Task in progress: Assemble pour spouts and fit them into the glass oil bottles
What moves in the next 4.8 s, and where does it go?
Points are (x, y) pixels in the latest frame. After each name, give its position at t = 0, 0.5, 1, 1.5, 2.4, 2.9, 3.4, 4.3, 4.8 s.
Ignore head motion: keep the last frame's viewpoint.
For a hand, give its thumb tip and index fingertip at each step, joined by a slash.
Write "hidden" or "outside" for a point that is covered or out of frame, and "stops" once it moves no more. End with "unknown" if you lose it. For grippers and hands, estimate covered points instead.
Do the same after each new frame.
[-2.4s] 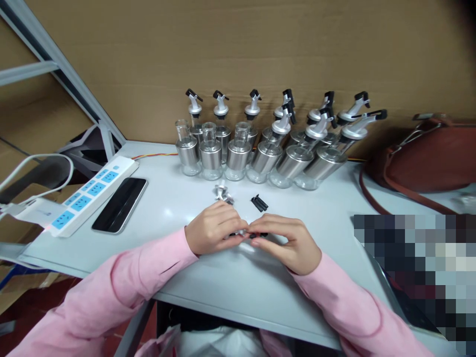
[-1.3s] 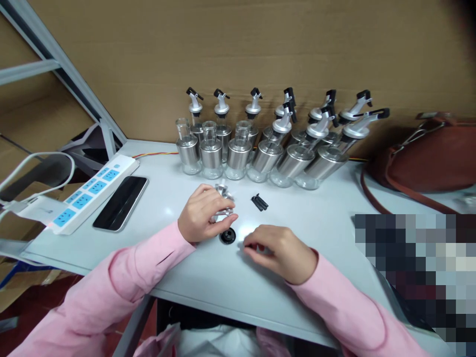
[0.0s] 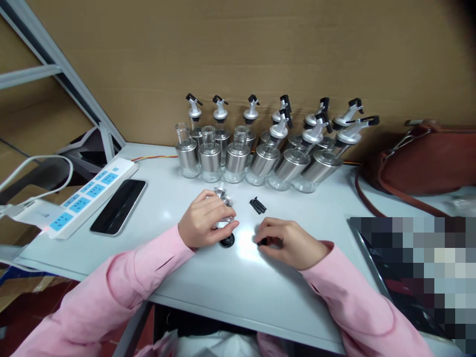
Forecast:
silver pour spout: (223, 222) (224, 222) (233, 226) (243, 229) (252, 219) (250, 241) (246, 242) (235, 258) (246, 246)
black rubber stopper: hidden hidden hidden hidden (263, 221) (257, 240) (253, 241) (250, 267) (255, 242)
left hand: (237, 220)/(234, 219) (237, 220)/(234, 219) (246, 229)/(244, 224) (244, 233)/(246, 224) (245, 231)/(255, 215) (267, 257)/(259, 225) (265, 261)/(243, 227) (258, 281)/(236, 262) (261, 261)/(246, 231)
right hand: (262, 246)/(255, 246) (260, 248)/(258, 249) (255, 235)/(252, 226) (253, 235)/(248, 221) (257, 229)/(259, 215) (253, 232)/(251, 240) (249, 231)/(257, 258) (243, 277)/(247, 272) (248, 242)/(254, 238)

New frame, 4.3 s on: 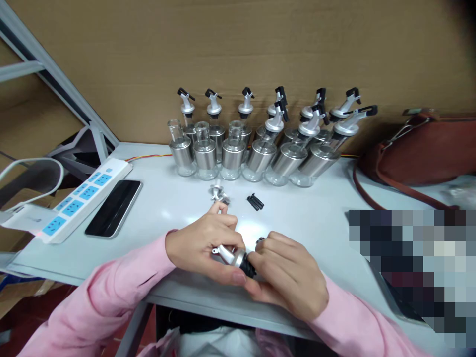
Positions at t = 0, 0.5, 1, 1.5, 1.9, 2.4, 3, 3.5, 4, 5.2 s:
silver pour spout: (231, 257) (242, 245) (232, 240) (202, 190) (205, 194) (205, 194) hidden hidden hidden hidden
black rubber stopper: (248, 266) (252, 240) (249, 246) (236, 262) (230, 255) stops
glass bottle with steel sleeve: (259, 159) (259, 159) (259, 159) (259, 159) (259, 159) (257, 159) (271, 170) (290, 198) (311, 228) (255, 158)
silver pour spout: (275, 121) (275, 121) (275, 121) (275, 121) (275, 121) (275, 121) (296, 141) (256, 213) (247, 225) (213, 210)
black spout lever: (282, 108) (282, 108) (282, 108) (282, 108) (282, 108) (293, 118) (310, 131) (247, 208) (237, 222) (221, 208)
left hand: (253, 282)/(233, 261) (258, 260)/(243, 229) (257, 267)/(243, 244) (206, 194)/(206, 184) (213, 205)/(212, 184) (209, 194)/(213, 188) (208, 194)/(215, 185) (245, 244)/(244, 199) (243, 227)/(239, 220) (220, 210)/(225, 206)
right hand: (240, 277)/(244, 271) (244, 241)/(250, 235) (248, 256)/(256, 265) (238, 265)/(231, 261) (235, 256)/(226, 238) (269, 148)/(284, 121) (275, 159)/(286, 134) (256, 222)/(249, 195) (244, 233)/(241, 213) (262, 133)/(262, 128)

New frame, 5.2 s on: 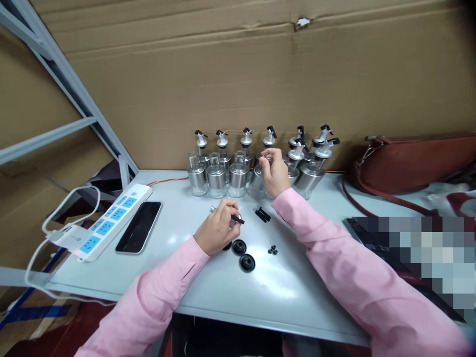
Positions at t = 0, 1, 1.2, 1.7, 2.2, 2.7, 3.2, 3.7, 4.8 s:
silver pour spout: (231, 220) (252, 226) (255, 231) (255, 239) (266, 233) (281, 211) (264, 220) (250, 226) (240, 217)
black spout lever: (237, 219) (244, 227) (246, 230) (246, 233) (246, 235) (264, 209) stops
black rubber stopper: hidden (260, 226) (264, 233) hidden hidden hidden hidden (242, 228) hidden
left hand: (236, 221)/(240, 217) (246, 228)/(250, 226) (251, 230)/(249, 230) (236, 212)/(240, 235) (260, 245)/(250, 230) (250, 228)/(249, 217) (262, 243)/(253, 221) (254, 233)/(254, 222) (243, 221)/(246, 216)
right hand: (262, 159)/(262, 155) (249, 234)/(246, 220) (252, 236)/(252, 232) (254, 237)/(251, 237) (257, 235)/(249, 229) (272, 212)/(270, 207) (253, 220)/(255, 224) (261, 220)/(257, 229) (254, 242)/(250, 244)

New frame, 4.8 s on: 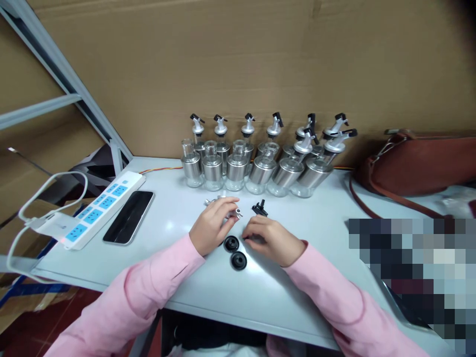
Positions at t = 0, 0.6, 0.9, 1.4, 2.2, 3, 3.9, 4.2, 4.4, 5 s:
silver pour spout: (234, 213) (239, 216) (244, 219) (248, 229) (244, 231) (211, 197) hidden hidden hidden hidden
black rubber stopper: hidden hidden hidden hidden (253, 234) (244, 241) stops
glass bottle with steel sleeve: (286, 174) (286, 174) (286, 174) (286, 174) (286, 174) (286, 174) (290, 179) (290, 183) (294, 194) (302, 206)
silver pour spout with black stopper: (304, 144) (304, 144) (304, 144) (304, 144) (304, 144) (304, 144) (308, 149) (307, 154) (262, 194) (247, 230)
left hand: (236, 217)/(241, 213) (242, 222)/(240, 216) (245, 225)/(239, 219) (247, 238)/(240, 224) (243, 226)/(229, 231) (211, 201)/(210, 198) (225, 199)/(225, 188) (225, 196)/(225, 183) (249, 232)/(234, 205) (267, 228)/(253, 238)
right hand: (248, 239)/(243, 241) (262, 243)/(259, 242) (261, 236)/(260, 239) (252, 230)/(255, 235) (248, 240)/(265, 246) (252, 249)/(236, 239) (288, 184)/(302, 177) (278, 189)/(298, 173) (282, 192)/(292, 181) (289, 198)/(286, 196)

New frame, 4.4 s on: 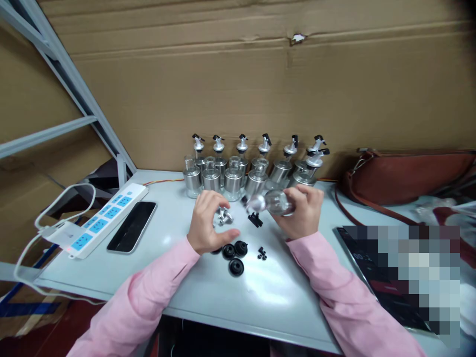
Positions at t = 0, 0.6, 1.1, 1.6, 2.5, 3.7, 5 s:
glass bottle with steel sleeve: (283, 203) (286, 212) (294, 203) (282, 191) (278, 184) stops
silver pour spout with black stopper: (256, 203) (242, 233) (233, 230) (230, 217) (224, 244) hidden hidden
glass bottle with steel sleeve: (303, 177) (303, 177) (303, 177) (303, 177) (309, 196) (274, 224) (300, 186)
silver pour spout with black stopper: (315, 160) (315, 160) (315, 160) (315, 160) (278, 197) (246, 237) (243, 227)
black spout lever: (325, 151) (325, 151) (325, 151) (325, 151) (268, 199) (230, 245) (233, 234)
left hand: (243, 234)/(231, 212) (259, 232)/(249, 242) (242, 232)/(240, 221) (238, 221)/(235, 210) (241, 230)/(234, 244) (250, 247)/(239, 250) (246, 235)/(239, 236)
right hand: (274, 202)/(281, 192) (278, 206)/(275, 205) (278, 207)/(291, 186) (274, 197)/(291, 181) (301, 194)/(311, 188) (270, 226)/(269, 206) (297, 193)/(316, 173)

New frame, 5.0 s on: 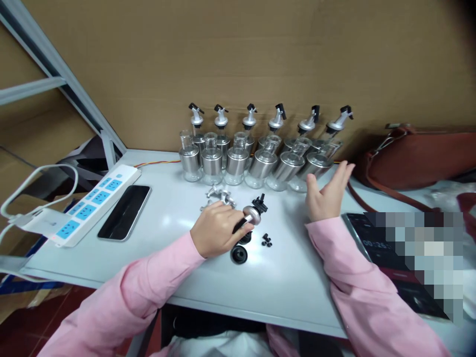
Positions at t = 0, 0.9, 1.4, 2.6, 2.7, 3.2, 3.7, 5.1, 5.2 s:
silver pour spout with black stopper: (250, 216) (240, 206) (240, 207) (241, 209) (241, 209) (241, 209) (242, 209) (242, 210) (246, 216)
black spout lever: (239, 225) (276, 192) hidden (273, 207) (272, 207) (270, 205) (267, 204) hidden hidden
left hand: (253, 225)/(243, 224) (240, 213)/(231, 221) (241, 214)/(231, 222) (242, 216)/(231, 223) (243, 216)/(231, 224) (243, 217)/(232, 223) (242, 217)/(233, 222) (244, 218)/(235, 221) (247, 221)/(236, 225)
right hand: (310, 176)/(336, 153) (283, 191)/(283, 197) (271, 198)/(261, 195) (282, 211)/(270, 204) (278, 210)/(269, 206) (264, 207)/(259, 206) (273, 208)/(265, 205) (259, 212)/(253, 204) (261, 211)/(251, 201)

